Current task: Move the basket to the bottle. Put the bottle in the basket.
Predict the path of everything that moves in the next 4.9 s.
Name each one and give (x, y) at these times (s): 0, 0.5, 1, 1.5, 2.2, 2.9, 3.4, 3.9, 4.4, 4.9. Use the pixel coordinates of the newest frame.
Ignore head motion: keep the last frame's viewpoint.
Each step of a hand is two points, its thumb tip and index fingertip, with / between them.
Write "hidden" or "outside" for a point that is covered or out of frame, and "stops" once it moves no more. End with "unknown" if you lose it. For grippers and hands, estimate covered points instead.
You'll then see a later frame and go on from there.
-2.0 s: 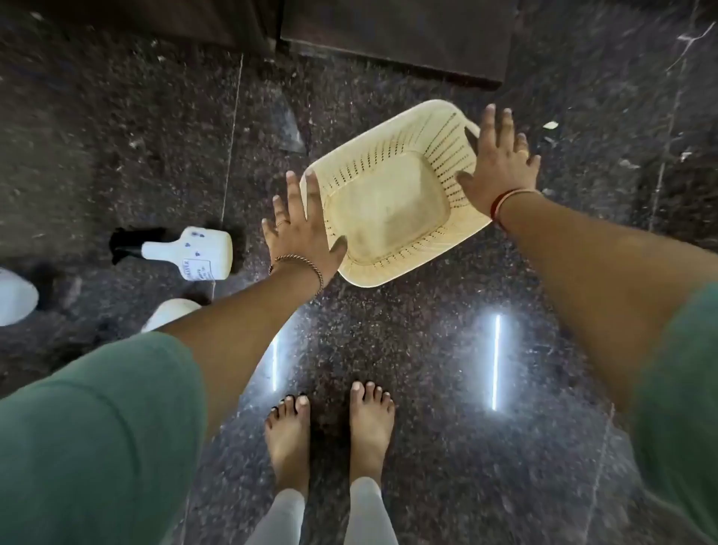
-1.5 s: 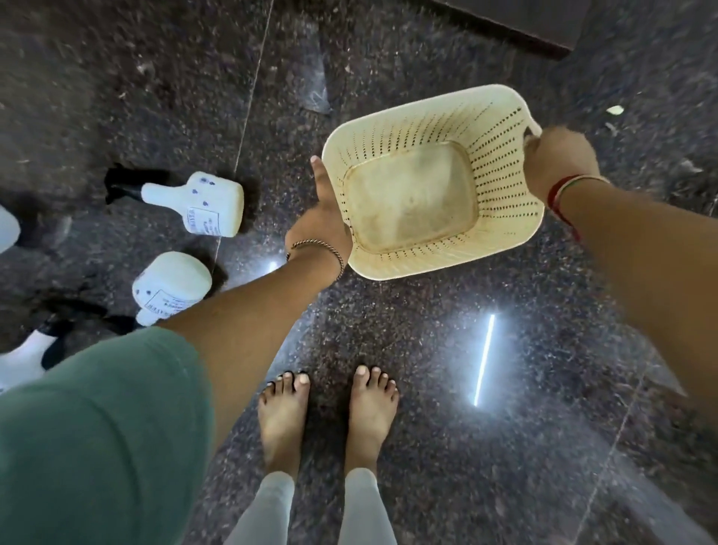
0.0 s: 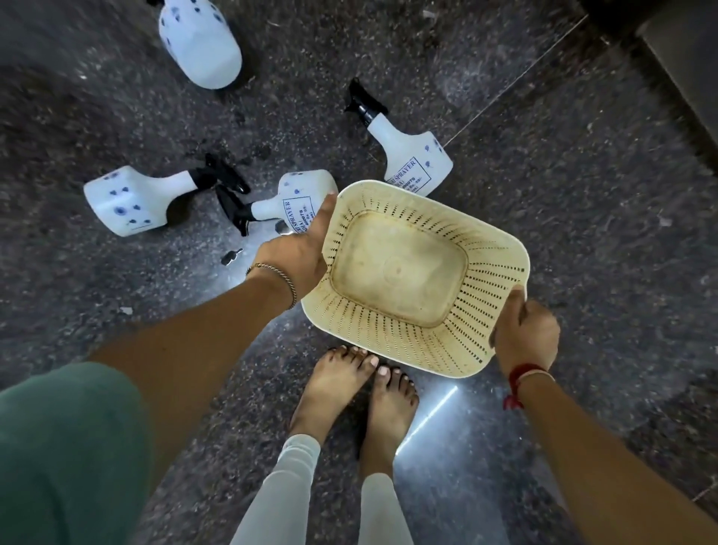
white spray bottle with black trigger: (296, 202) (296, 202) (296, 202) (300, 204) (269, 205) (361, 239) (351, 268) (365, 272) stops
white spray bottle with black trigger: (409, 155) (409, 155) (409, 155) (409, 155) (409, 155) (409, 155) (409, 155) (409, 155) (409, 155) (393, 146)
left hand: (320, 250)/(324, 187) (316, 231)/(323, 191) (282, 237)/(255, 173) (265, 227)/(253, 209) (356, 375)/(356, 363) (356, 401)/(361, 381) (366, 373)/(364, 354) (392, 258)/(387, 267) (390, 204)/(351, 126) (413, 238)/(380, 179)
right hand: (520, 285)/(509, 322) (521, 287)/(527, 288) (405, 246)/(422, 198) (390, 240)/(409, 192) (356, 272)/(386, 208) (352, 290)/(356, 248) (365, 292)/(370, 257) (428, 166)/(427, 140) (376, 154)/(416, 90) (384, 153)/(400, 131)

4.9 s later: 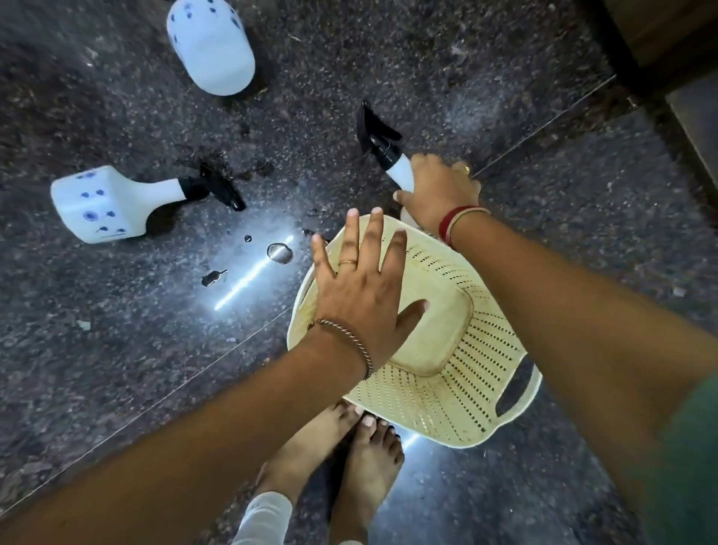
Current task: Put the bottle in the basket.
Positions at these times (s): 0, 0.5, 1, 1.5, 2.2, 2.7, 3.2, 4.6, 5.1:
white spray bottle with black trigger: (369, 329) (369, 329) (380, 329) (360, 305) (355, 308) (357, 326) (349, 317) stops
white spray bottle with black trigger: (408, 182) (527, 289) (464, 315) (431, 287) (432, 288) (424, 290) stops
white spray bottle with black trigger: (110, 203) (110, 203) (110, 203) (110, 203) (110, 203) (110, 203) (110, 203) (138, 238) (183, 241)
white spray bottle with black trigger: (210, 44) (210, 44) (210, 44) (210, 44) (210, 44) (210, 44) (210, 44) (231, 133) (412, 163)
left hand: (425, 292)/(395, 220) (409, 322)/(368, 226) (382, 329)/(384, 303) (371, 329)/(389, 294) (368, 336)/(360, 317) (388, 346)/(364, 290) (200, 219)/(149, 159) (196, 214)/(174, 199) (179, 182)/(137, 185)
right hand: (398, 188)/(417, 167) (484, 284)/(535, 262) (431, 305)/(472, 296) (413, 278)/(432, 276) (413, 277)/(446, 274) (408, 299)/(472, 296) (328, 209)/(382, 140) (205, 132)/(234, 135) (392, 252)/(422, 108)

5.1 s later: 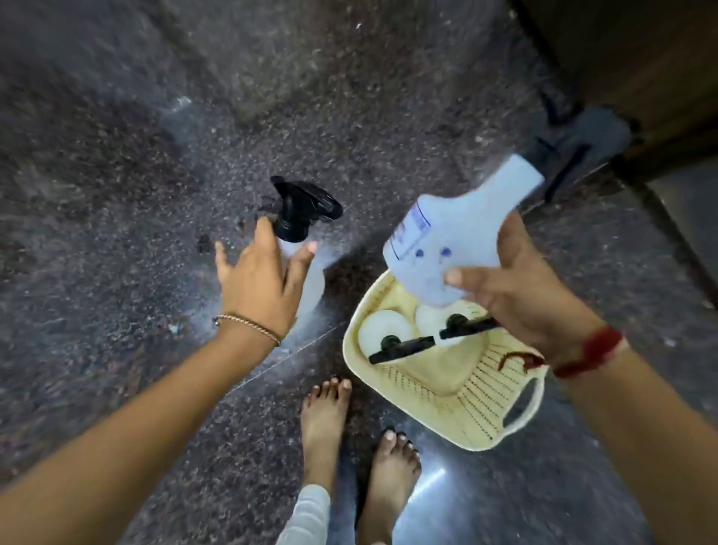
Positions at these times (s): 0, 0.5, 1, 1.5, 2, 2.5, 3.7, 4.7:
white spray bottle with black trigger: (294, 270) (527, 415) (455, 392) (451, 390) (463, 396) (449, 381) (459, 384) (471, 395)
white spray bottle with black trigger: (454, 238) (607, 409) (516, 370) (475, 354) (474, 354) (479, 351) (500, 357) (498, 359)
left hand: (311, 236)/(274, 233) (543, 433)/(529, 399) (448, 400)/(456, 374) (451, 414)/(465, 391) (460, 411)/(452, 392) (451, 399)/(445, 379) (463, 395)/(453, 382) (485, 434)/(445, 365)
right hand: (441, 286)/(460, 206) (558, 447)/(607, 389) (474, 386)/(532, 357) (452, 375)/(483, 341) (464, 358)/(493, 342) (475, 361)/(487, 338) (510, 347)/(538, 355) (499, 356)/(529, 355)

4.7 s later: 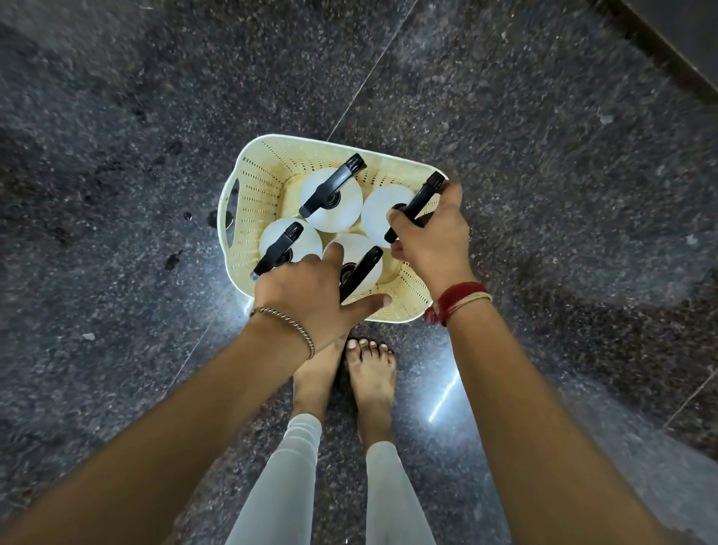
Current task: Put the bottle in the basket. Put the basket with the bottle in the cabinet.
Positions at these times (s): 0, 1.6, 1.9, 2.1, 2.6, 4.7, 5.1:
cream plastic basket: (337, 228) hidden (367, 233) (419, 154) outside outside outside
white spray bottle with black trigger: (289, 245) hidden (288, 243) (287, 153) outside outside outside
white spray bottle with black trigger: (331, 199) hidden (351, 174) (398, 64) outside outside outside
white spray bottle with black trigger: (353, 264) hidden (384, 269) (434, 214) (568, 45) outside outside
white spray bottle with black trigger: (392, 215) hidden (455, 176) (611, 22) outside outside outside

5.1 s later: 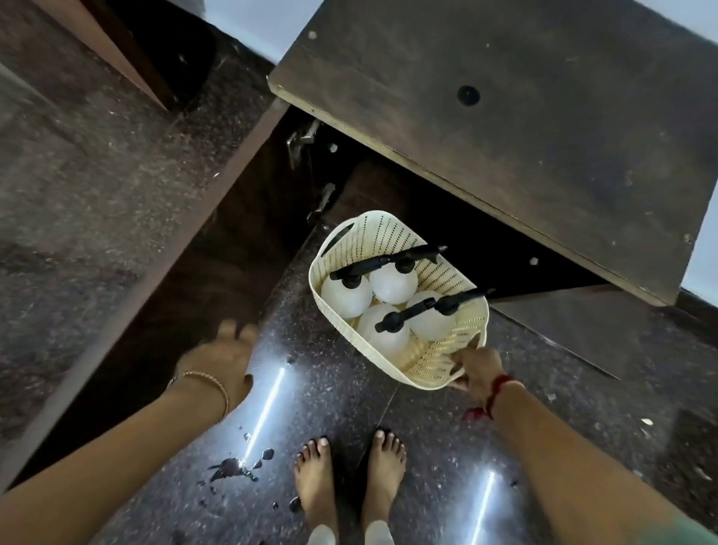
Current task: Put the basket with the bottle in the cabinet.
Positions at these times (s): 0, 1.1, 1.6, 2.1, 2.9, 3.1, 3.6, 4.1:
cream plastic basket: (398, 301) (417, 216) (431, 193) (420, 208) (420, 208) (420, 208) (420, 208) hidden
white spray bottle with black trigger: (347, 292) (376, 221) (391, 195) (390, 191) (390, 191) (390, 191) (390, 191) hidden
white spray bottle with black trigger: (395, 279) (412, 203) (425, 179) (422, 183) (422, 183) (422, 183) (422, 183) hidden
white spray bottle with black trigger: (384, 328) (411, 242) (425, 215) (427, 214) (427, 214) (427, 214) (427, 214) hidden
white spray bottle with black trigger: (432, 315) (447, 227) (460, 204) (459, 206) (459, 206) (459, 206) (459, 206) hidden
dark wooden cabinet door: (168, 292) (168, 292) (168, 292) (168, 292) (220, 253) (235, 299) (344, 282) (413, 238)
left hand: (302, 397)/(299, 374) (349, 259)/(349, 205) (371, 232)/(363, 174) (355, 265)/(351, 208) (82, 359)/(52, 346) (150, 416)/(135, 382) unknown
right hand: (450, 359)/(451, 353) (465, 249)/(463, 243) (482, 219)/(476, 219) (439, 245)/(473, 235) (68, 346)/(88, 290) (96, 354)/(145, 322) (367, 368)/(329, 335) (459, 348)/(444, 277)

